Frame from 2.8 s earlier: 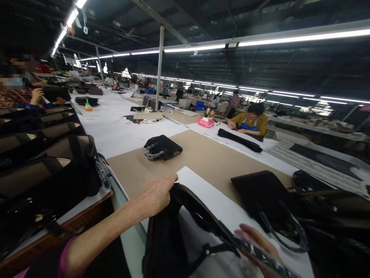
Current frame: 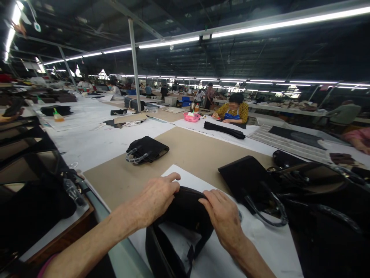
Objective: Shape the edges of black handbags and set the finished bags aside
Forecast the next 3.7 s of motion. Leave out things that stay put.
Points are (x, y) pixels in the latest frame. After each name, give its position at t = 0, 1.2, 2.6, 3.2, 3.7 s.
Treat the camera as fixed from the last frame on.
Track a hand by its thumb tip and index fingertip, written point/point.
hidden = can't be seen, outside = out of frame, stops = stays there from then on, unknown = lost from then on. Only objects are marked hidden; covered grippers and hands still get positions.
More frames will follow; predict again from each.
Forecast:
black handbag with wrapped handles: (182, 216) (186, 222) (177, 223) (179, 226) (174, 236)
left hand: (171, 194)/(174, 199) (190, 200)/(191, 204) (183, 200)/(185, 190) (155, 208)/(170, 202) (163, 209)/(167, 211)
right hand: (203, 198)/(201, 198) (200, 203)/(202, 195) (193, 192)/(194, 198) (199, 197)/(199, 201) (180, 202)/(181, 196)

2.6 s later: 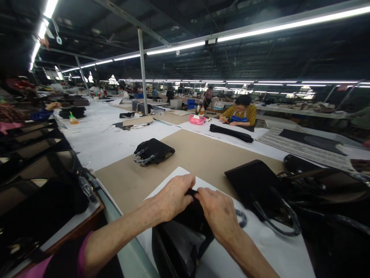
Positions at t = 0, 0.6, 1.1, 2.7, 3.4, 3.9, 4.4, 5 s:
black handbag with wrapped handles: (184, 224) (186, 226) (181, 236) hidden (185, 242) (194, 229) (194, 219) (196, 219)
left hand: (189, 201)/(191, 192) (162, 208)/(176, 203) (170, 209)/(174, 211) unknown
right hand: (199, 194)/(200, 200) (205, 200)/(205, 203) (186, 203)/(187, 197) unknown

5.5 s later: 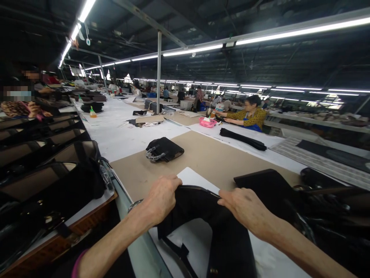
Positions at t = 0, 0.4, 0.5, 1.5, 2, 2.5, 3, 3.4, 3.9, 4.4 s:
black handbag with wrapped handles: (208, 216) (213, 219) (212, 219) (212, 217) (212, 215) (208, 214) (208, 215) (202, 212) (197, 209) (200, 221)
left hand: (172, 191)/(183, 192) (176, 194)/(189, 193) (180, 195)/(190, 192) (200, 194)/(200, 192) (202, 191)/(199, 194) (202, 189)/(204, 192) (195, 196)/(197, 191) (187, 192)/(185, 198) (186, 191)/(182, 198) (186, 191)/(182, 198)
right hand: (219, 198)/(226, 206) (221, 196)/(228, 203) (221, 196)/(228, 203) (219, 197)/(225, 202) (217, 198)/(224, 200) (208, 189)/(209, 194) (210, 191)/(209, 193) (200, 191)/(203, 192) (193, 188)/(199, 191) (192, 192)/(195, 191)

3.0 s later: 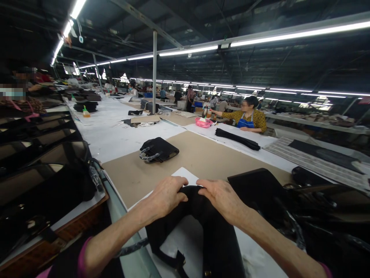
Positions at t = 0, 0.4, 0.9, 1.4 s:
black handbag with wrapped handles: (198, 215) (192, 212) (187, 210) (190, 221)
left hand: (185, 197)/(188, 191) (177, 192)/(175, 198) (175, 191)/(171, 199) (176, 191)/(171, 198)
right hand: (200, 190)/(199, 192) (191, 191)/(194, 192) (183, 188)/(190, 191) (183, 192)/(186, 191)

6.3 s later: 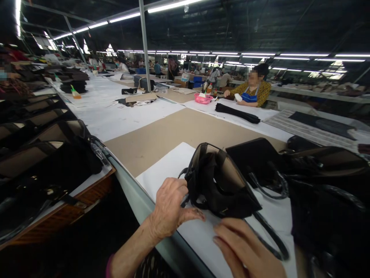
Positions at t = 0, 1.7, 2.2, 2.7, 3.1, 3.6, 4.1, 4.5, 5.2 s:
left hand: (205, 220)/(189, 194) (208, 226)/(195, 201) (188, 191)/(182, 169) (193, 184)/(196, 171) (185, 196)/(188, 184) (190, 194)/(188, 167) (213, 173)/(215, 172) (224, 164)/(217, 166) (217, 160)/(213, 162)
right hand: (218, 238)/(210, 227) (218, 209)/(217, 223) unknown

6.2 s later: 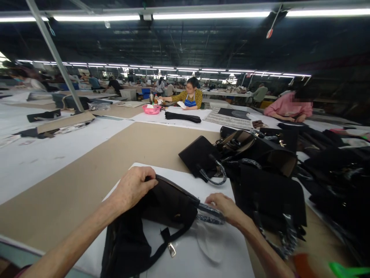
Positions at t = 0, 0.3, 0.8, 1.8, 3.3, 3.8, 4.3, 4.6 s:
black handbag with wrapped handles: (156, 215) (155, 214) (154, 213) (148, 215) (159, 210) (157, 211) (156, 212) (160, 208)
white wiping cloth: (211, 238) (215, 189) (183, 184) (178, 194) hidden (209, 202) stops
right hand: (210, 204)/(208, 204) (223, 186)/(221, 188) (193, 193)/(188, 193) (201, 224)/(186, 224) unknown

